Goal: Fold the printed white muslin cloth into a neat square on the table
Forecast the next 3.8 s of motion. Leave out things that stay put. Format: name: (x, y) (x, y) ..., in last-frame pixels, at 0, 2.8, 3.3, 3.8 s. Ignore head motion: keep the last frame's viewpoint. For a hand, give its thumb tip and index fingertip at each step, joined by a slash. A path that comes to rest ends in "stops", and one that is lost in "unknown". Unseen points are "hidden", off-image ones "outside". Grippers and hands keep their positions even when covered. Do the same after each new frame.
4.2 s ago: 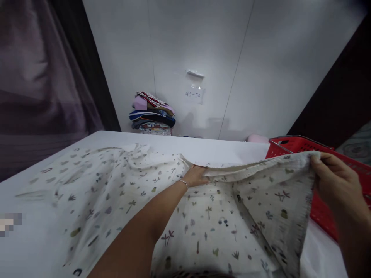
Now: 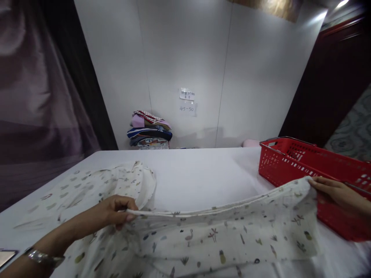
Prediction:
printed white muslin cloth: (180, 236) (178, 206) (172, 211) (197, 191)

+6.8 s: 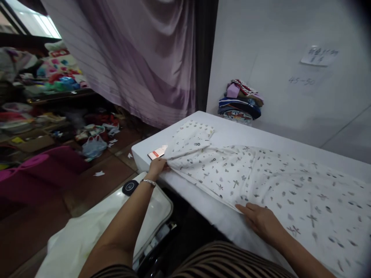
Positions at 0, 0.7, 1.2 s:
left hand: (168, 160)/(167, 161) (192, 173)/(193, 175) (183, 175)/(188, 174)

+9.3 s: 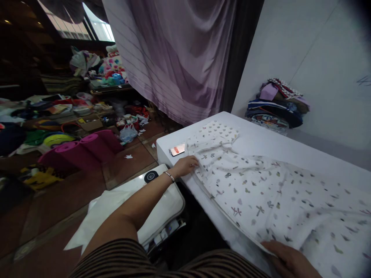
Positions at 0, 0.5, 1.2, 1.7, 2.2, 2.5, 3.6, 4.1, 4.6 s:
printed white muslin cloth: (278, 197) (278, 200) (276, 199) (281, 197) (284, 196) (292, 198) (301, 192) (278, 194) (269, 189)
left hand: (194, 167)/(198, 167) (192, 167)/(195, 168) (188, 170)/(192, 172) (188, 172)/(191, 172) (192, 169)/(192, 169) (191, 157)/(193, 157) (198, 136)/(202, 135) (189, 149)/(193, 148) (192, 156)/(196, 153)

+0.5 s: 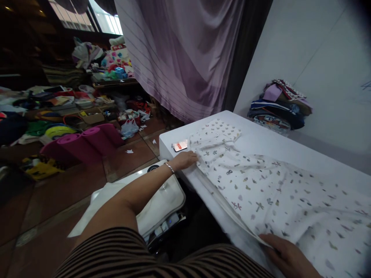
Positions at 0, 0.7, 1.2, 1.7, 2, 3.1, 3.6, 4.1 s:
printed white muslin cloth: (278, 197) (277, 196) (281, 194) (284, 192) (292, 195) (301, 189) (278, 191) (269, 187)
left hand: (194, 163)/(197, 164) (191, 165)/(195, 168) (191, 167)/(193, 168) (194, 165)/(194, 165) (193, 153)/(196, 154) (202, 133)/(205, 131) (191, 145)/(196, 144) (194, 153)/(198, 149)
right hand: (265, 247)/(254, 241) (271, 243)/(261, 237) (277, 239)/(268, 230) (281, 236)/(269, 228) (288, 237)/(275, 233) (292, 225)/(281, 220) (254, 237)/(242, 232) unknown

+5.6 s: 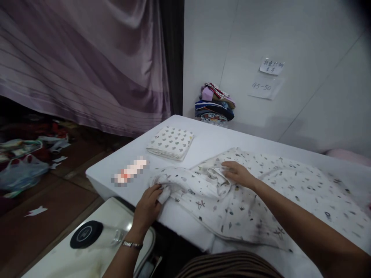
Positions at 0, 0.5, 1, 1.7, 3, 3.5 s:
printed white muslin cloth: (255, 197) (266, 200) (268, 201) (262, 199) (238, 192) (194, 169)
left hand: (156, 201)/(163, 192) (156, 202)/(164, 193) (157, 207)/(164, 199) (155, 206)/(160, 198) (148, 206)/(159, 196) (144, 186)/(150, 178)
right hand: (225, 172)/(222, 165) (255, 158)/(248, 153) (273, 186)/(263, 183) (276, 164)/(269, 157) (241, 133)/(238, 133) (175, 99)/(173, 94)

